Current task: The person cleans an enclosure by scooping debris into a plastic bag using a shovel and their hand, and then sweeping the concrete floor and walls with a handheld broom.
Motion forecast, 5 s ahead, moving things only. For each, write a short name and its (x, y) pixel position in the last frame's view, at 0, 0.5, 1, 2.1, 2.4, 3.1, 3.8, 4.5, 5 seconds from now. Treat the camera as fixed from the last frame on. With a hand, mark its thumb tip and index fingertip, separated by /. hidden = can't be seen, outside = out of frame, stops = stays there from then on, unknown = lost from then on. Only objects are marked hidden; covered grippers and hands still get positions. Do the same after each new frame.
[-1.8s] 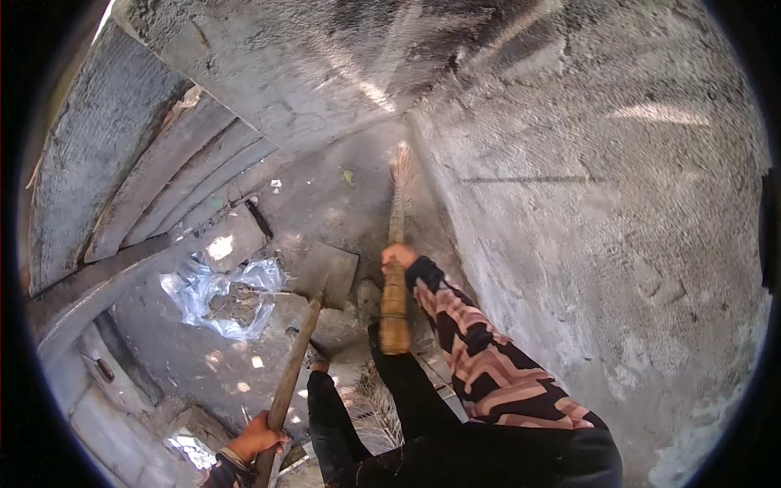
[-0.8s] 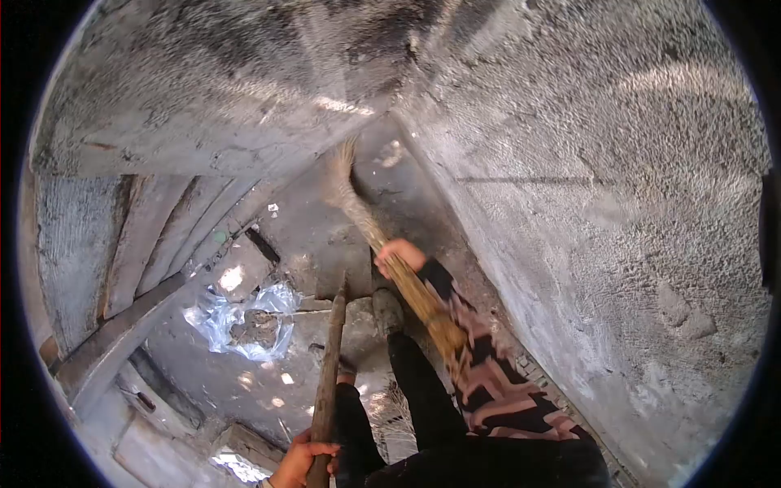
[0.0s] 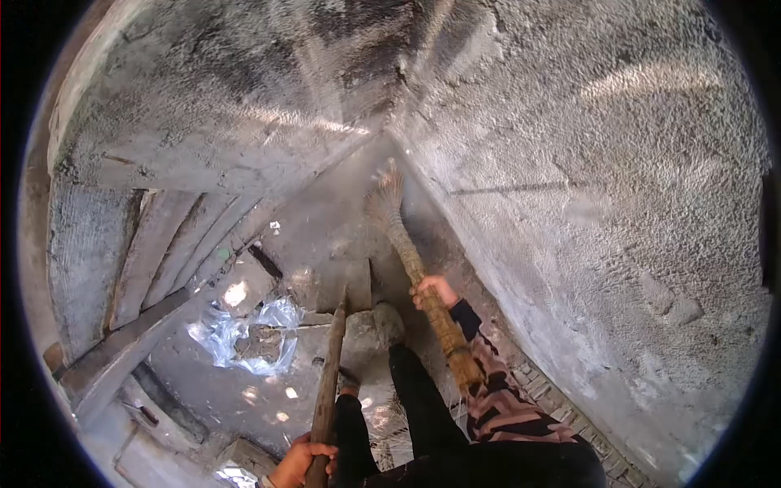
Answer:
straw hand broom: (419, 274) (410, 276) (411, 279) (424, 224) (421, 265) (399, 301) (414, 268) (389, 333) (408, 376)
wooden-handled shovel: (331, 360) (309, 377) (301, 343) (318, 329) (313, 328) (305, 327) (311, 336) (291, 363) (278, 422)
left hand: (333, 446)/(334, 455) (309, 453)/(303, 443) (283, 408)/(279, 401) (298, 392)/(296, 390) (293, 390)/(290, 387) (283, 383)/(280, 380) (295, 399)/(293, 399) (282, 388)/(278, 382) (269, 460)/(265, 453)
right hand: (422, 277)/(412, 285) (409, 294)/(409, 295) (413, 305)/(423, 289) (438, 243)/(446, 231) (433, 298)/(438, 290) (401, 324)/(401, 325) (426, 283)/(430, 272) (392, 365)/(402, 345) (415, 408)/(420, 398)

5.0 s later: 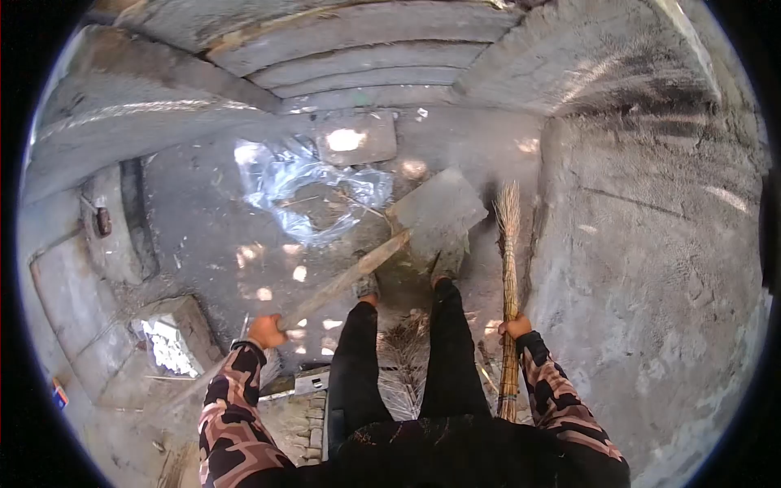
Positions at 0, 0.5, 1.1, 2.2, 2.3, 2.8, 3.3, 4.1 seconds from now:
straw hand broom: (510, 295) (476, 312) (475, 351) (532, 244) (505, 224) (516, 219) (521, 206) (559, 197)
wooden-handled shovel: (330, 290) (247, 320) (258, 339) (520, 273) (521, 267) (518, 260) (522, 254) (498, 248)
left hand: (285, 335)/(281, 324) (223, 381)/(218, 379) (228, 374)/(233, 393) (508, 333)/(515, 358) (514, 327)/(520, 351) (508, 318)/(515, 341) (517, 318)/(523, 338) (498, 322)/(502, 334)
right hand: (502, 328)/(505, 321) (467, 348)/(474, 338) (469, 371)/(469, 367) (514, 245)/(516, 247) (496, 227)/(500, 231) (502, 229)/(505, 231) (514, 203)/(514, 207) (550, 207)/(548, 208)

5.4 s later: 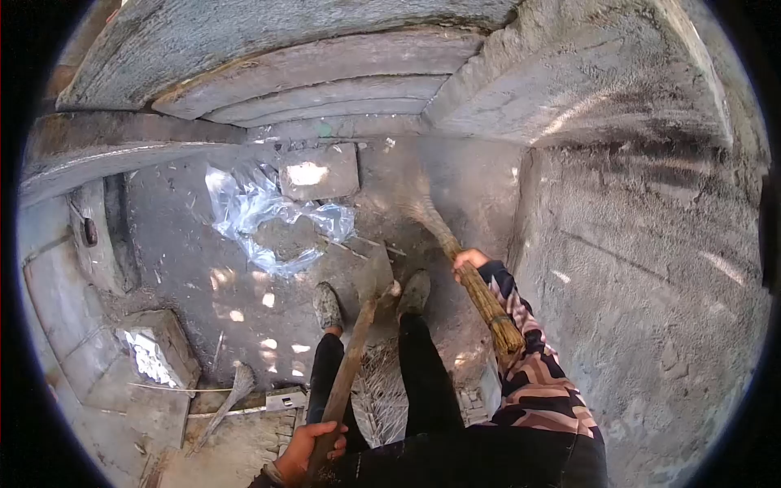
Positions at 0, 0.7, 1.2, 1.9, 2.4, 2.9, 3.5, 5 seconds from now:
straw hand broom: (458, 256) (402, 284) (416, 286) (493, 228) (439, 305) (473, 301) (454, 263) (440, 438)
wooden-handled shovel: (350, 360) (336, 376) (345, 375) (317, 353) (328, 328) (324, 310) (320, 325) (158, 364)
left hand: (332, 423)/(345, 431) (316, 431)/(330, 438) (325, 434)/(335, 442) (283, 422)/(277, 408) (295, 393)/(289, 381) (282, 367)/(278, 355) (284, 380)/(280, 369) (160, 418)/(153, 412)
right hand: (456, 263)/(453, 269) (400, 289)/(399, 295) (413, 296)/(412, 299) (489, 249)/(500, 229) (437, 330)/(445, 318) (455, 315)/(460, 313) (449, 278)/(455, 271) (413, 470)/(434, 460)

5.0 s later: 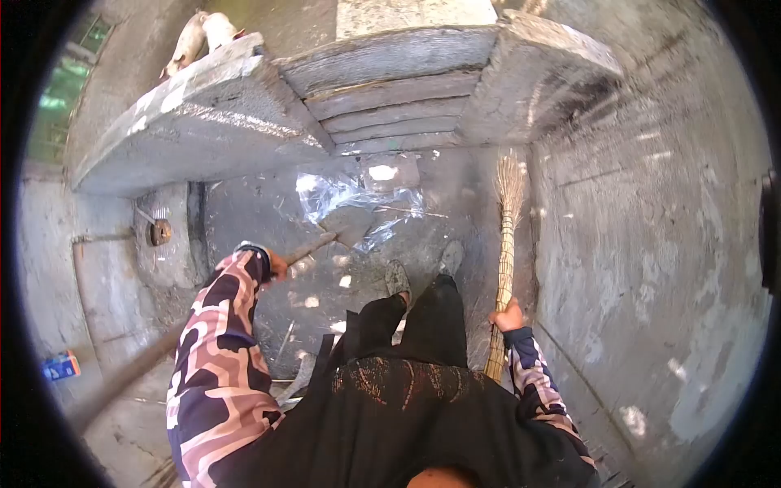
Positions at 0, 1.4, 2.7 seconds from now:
straw hand broom: (506, 271) (537, 309) (471, 220)
wooden-handled shovel: (278, 265) (545, 78) (575, 143)
left hand: (284, 281)/(275, 281) (584, 130)/(580, 124) (339, 220)/(340, 223)
right hand: (494, 315)/(507, 304) (544, 297)/(535, 298) (458, 230)/(453, 232)

